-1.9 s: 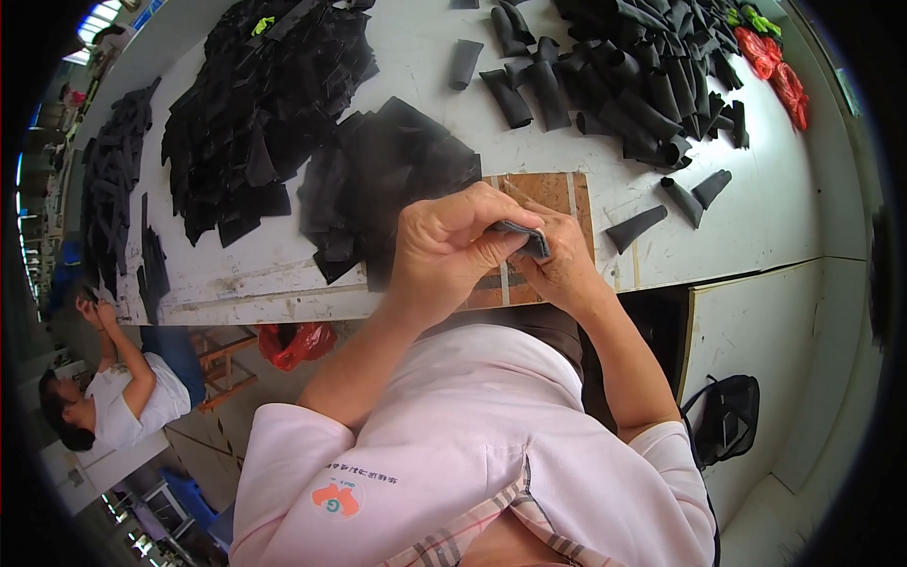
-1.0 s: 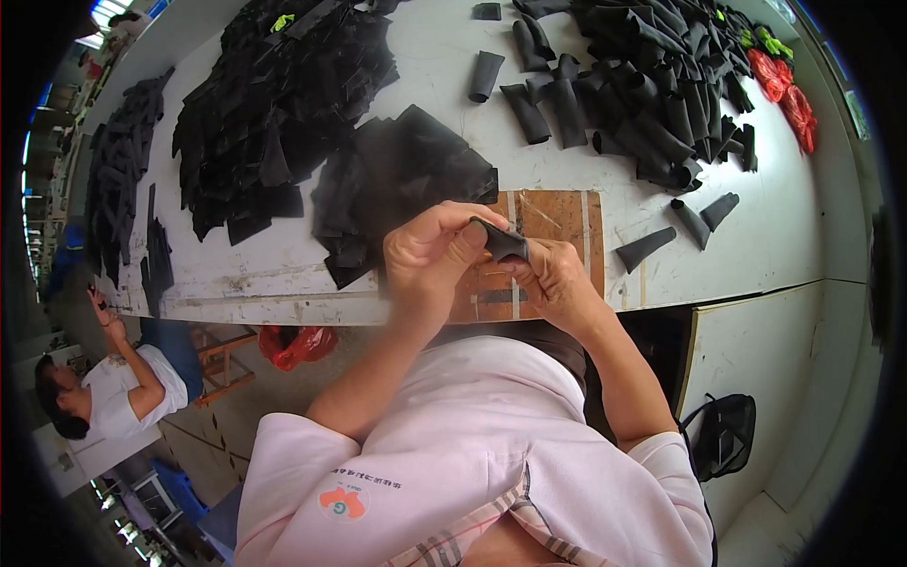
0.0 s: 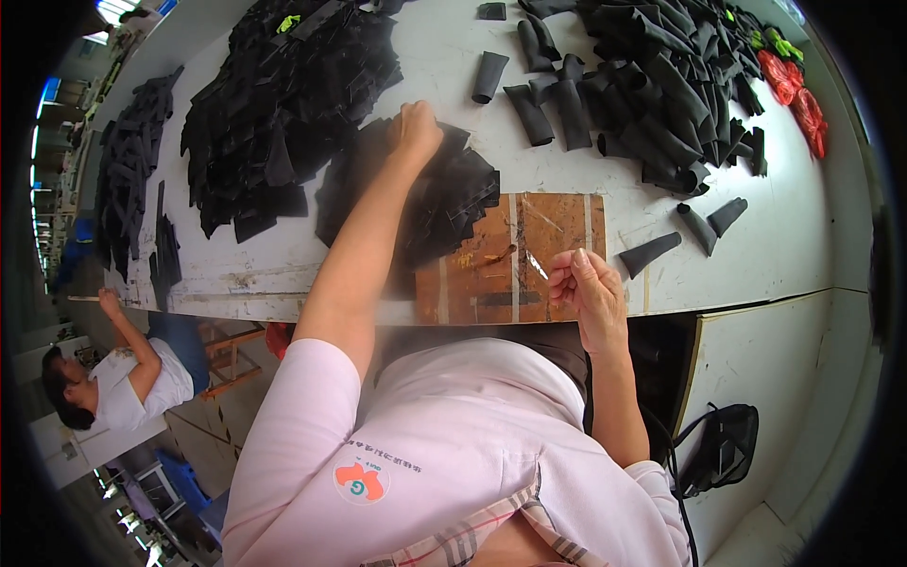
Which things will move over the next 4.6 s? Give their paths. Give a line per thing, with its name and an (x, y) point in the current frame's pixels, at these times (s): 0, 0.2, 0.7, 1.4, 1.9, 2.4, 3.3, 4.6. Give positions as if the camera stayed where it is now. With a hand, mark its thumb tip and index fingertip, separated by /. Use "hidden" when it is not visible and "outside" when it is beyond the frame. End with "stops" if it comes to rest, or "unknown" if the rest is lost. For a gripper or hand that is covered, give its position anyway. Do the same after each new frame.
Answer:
black fabric sleeve: (445, 140) (444, 104) (497, 294) (497, 334) (487, 351) (517, 277) (524, 294) (500, 246)
left hand: (428, 122)/(422, 120) (418, 95)/(412, 98) (470, 292)/(484, 290) (428, 307)/(453, 296) (465, 335)/(471, 327) (500, 302)/(501, 294) (503, 329)/(512, 290) (468, 231)/(501, 204)
right hand: (582, 251)/(554, 269) (555, 275)/(536, 291) (478, 305)/(504, 269) (508, 326)/(507, 323) (497, 348)/(498, 337) (507, 313)/(517, 291) (533, 291)/(530, 304) (528, 215)/(521, 247)

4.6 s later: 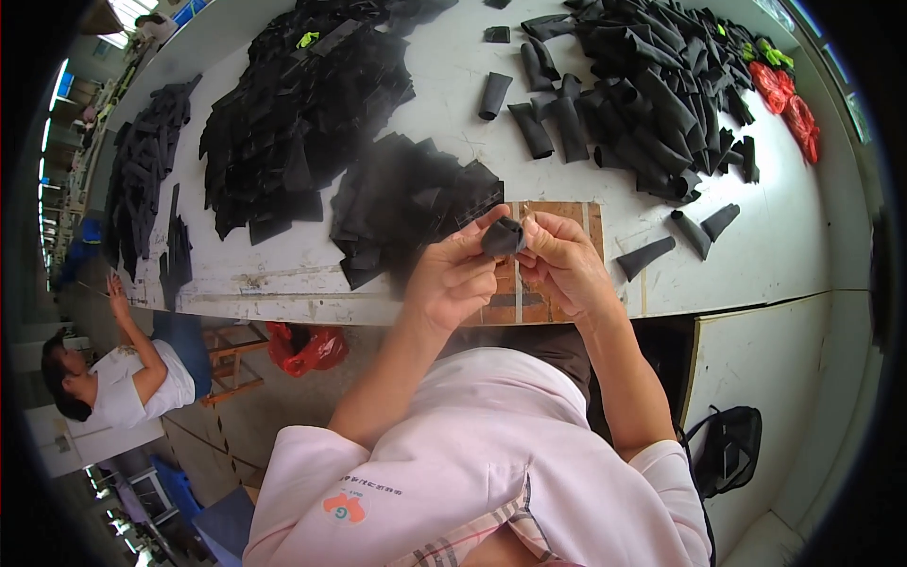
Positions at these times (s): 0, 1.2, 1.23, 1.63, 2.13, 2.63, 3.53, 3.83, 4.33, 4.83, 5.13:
black fabric sleeve: (502, 237) (515, 235) (527, 237) (512, 231) (528, 224) (532, 219) (541, 238) (529, 240) (487, 215) (492, 230) (663, 92)
left hand: (473, 224)/(502, 200) (500, 220)/(493, 195) (500, 217)/(492, 192) (495, 235)/(497, 218) (530, 225)/(522, 214) (545, 233)/(533, 226) (527, 222)/(523, 222) (525, 234)/(528, 242) (418, 189)/(441, 183) (460, 209)/(478, 221) (493, 170)/(477, 168)
right hand: (526, 208)/(521, 237) (519, 221)/(513, 245) (521, 221)/(515, 244) (515, 252)/(519, 242) (500, 258)/(503, 251) (500, 256)/(508, 252) (510, 257)/(517, 248) (501, 245)/(506, 240) (506, 254)/(530, 250) (505, 268)/(520, 266) (670, 113)/(636, 117)

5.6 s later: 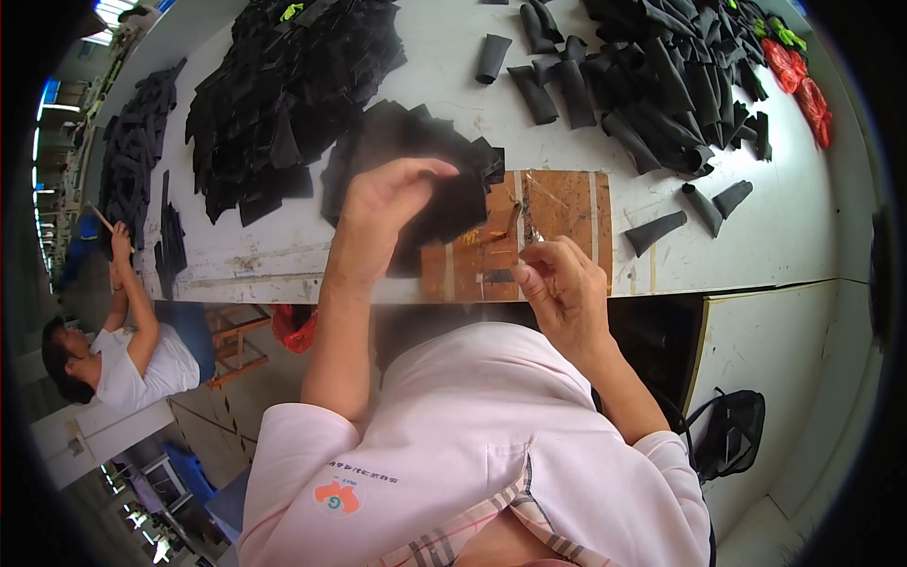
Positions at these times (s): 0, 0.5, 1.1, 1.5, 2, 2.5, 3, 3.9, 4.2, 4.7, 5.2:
black fabric sleeve: (456, 203) (518, 271) (507, 267) (504, 259) (504, 248) (500, 246) (509, 286) (517, 314) (523, 219) (494, 189) (517, 222)
left hand: (431, 182)/(449, 181) (487, 249)/(492, 230) (483, 265)/(492, 268) (481, 256)/(482, 254) (487, 256)/(485, 245) (485, 247)/(485, 235) (490, 285)/(516, 248) (487, 325)/(517, 264) (467, 198)/(535, 142) (461, 175)/(480, 150) (507, 230)/(495, 192)
right hand: (513, 272)/(530, 258) (505, 279)/(519, 275) (528, 277)/(531, 269) (490, 303)/(513, 269) (504, 265)/(506, 254) (511, 251)/(511, 251) (531, 252)/(525, 268) (532, 285)/(534, 292) (550, 177)/(539, 211) (505, 177)/(508, 214) (511, 201)/(510, 226)

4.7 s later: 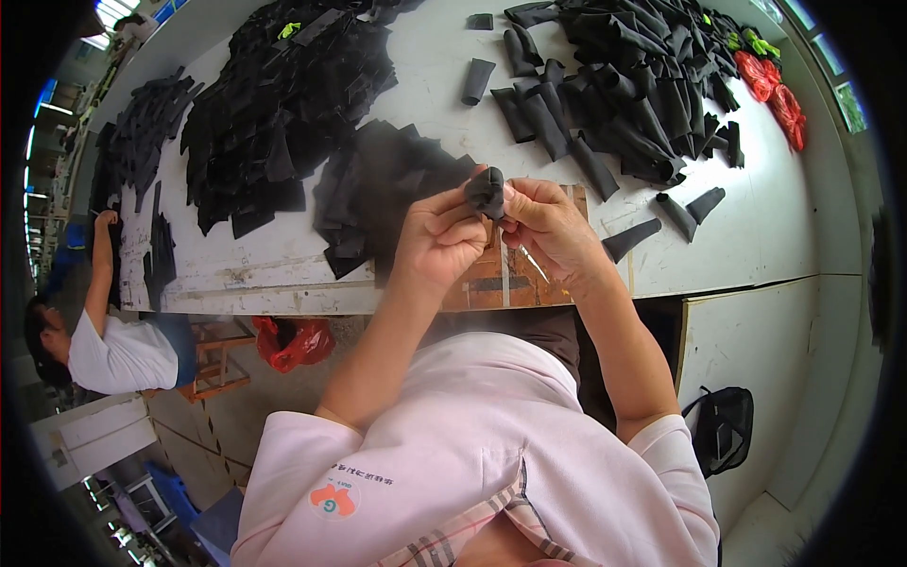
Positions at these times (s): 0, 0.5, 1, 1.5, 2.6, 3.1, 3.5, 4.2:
black fabric sleeve: (486, 194) (506, 225) (486, 212) (469, 193) (510, 219) (467, 211) (478, 227) (641, 129)
left hand: (456, 182)/(474, 160) (498, 231)/(486, 200) (464, 206)/(491, 190) (445, 206)/(452, 195) (509, 211)/(518, 199) (413, 192)/(433, 180) (440, 202)/(456, 197) (430, 164)/(421, 155)
right hand: (496, 182)/(498, 217) (501, 205)/(500, 230) (497, 190)/(493, 217) (480, 228)/(506, 205) (485, 267)/(495, 238) (488, 265)/(507, 232) (492, 246)/(515, 242) (524, 255)/(523, 265)

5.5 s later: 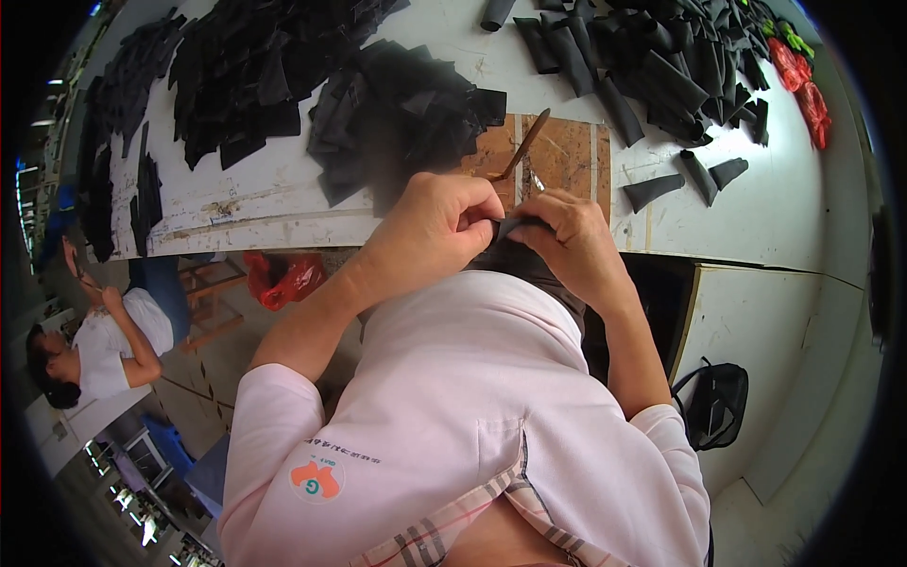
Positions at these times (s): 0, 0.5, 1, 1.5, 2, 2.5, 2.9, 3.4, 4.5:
black fabric sleeve: (516, 228) (508, 187) (496, 185) (525, 216) (511, 168) (525, 127) (515, 153) (514, 158) (537, 147)
left hand: (490, 236)/(499, 232) (483, 198)/(483, 192) (468, 188)/(474, 172) (528, 232)/(520, 170) (495, 156)/(482, 129) (487, 105)/(546, 78) (501, 137)/(500, 95) (498, 146)/(487, 116) (562, 149)/(552, 133)
right hand: (514, 232)/(515, 214) (502, 210)/(504, 203) (509, 199)/(513, 218) (561, 204)/(558, 218) (530, 167)/(541, 179) (563, 99)/(545, 134) (538, 113)/(531, 148) (531, 128)/(518, 151) (507, 180)/(519, 171)

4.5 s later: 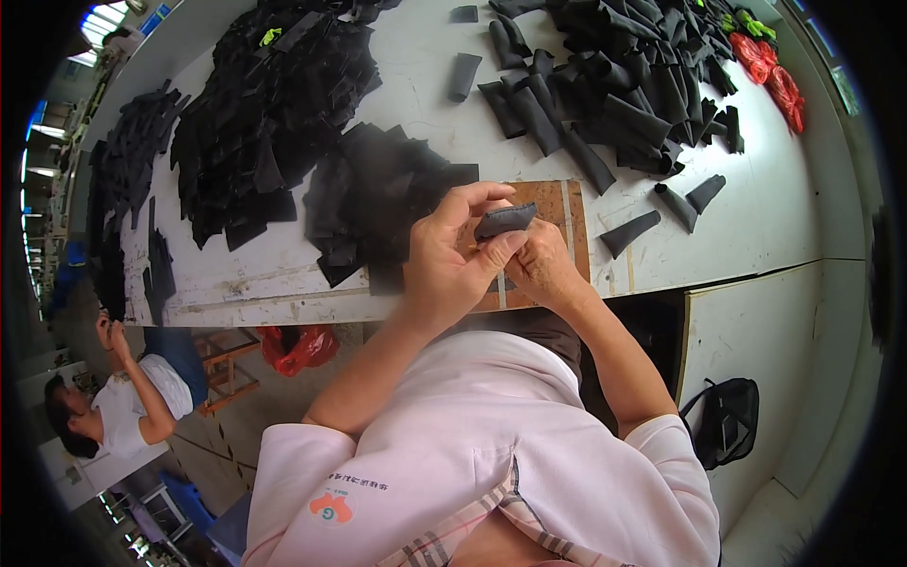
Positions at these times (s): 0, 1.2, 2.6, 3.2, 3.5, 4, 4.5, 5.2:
black fabric sleeve: hidden hidden (494, 322) (487, 261) (484, 252) (477, 251) (477, 261) (503, 348)
left hand: (522, 226)/(512, 212) (386, 150)/(363, 151) (454, 285)/(474, 283) (479, 280)/(477, 274) (468, 270)/(469, 259) (472, 263)/(470, 255) (464, 271)/(461, 248) (495, 359)/(524, 291)
right hand: (484, 253)/(494, 242) (581, 180)/(551, 212) (498, 311)/(505, 314) (494, 279)/(510, 256) (486, 267)/(490, 260) (478, 270)/(486, 254) (488, 259)/(488, 256) (525, 297)/(521, 300)

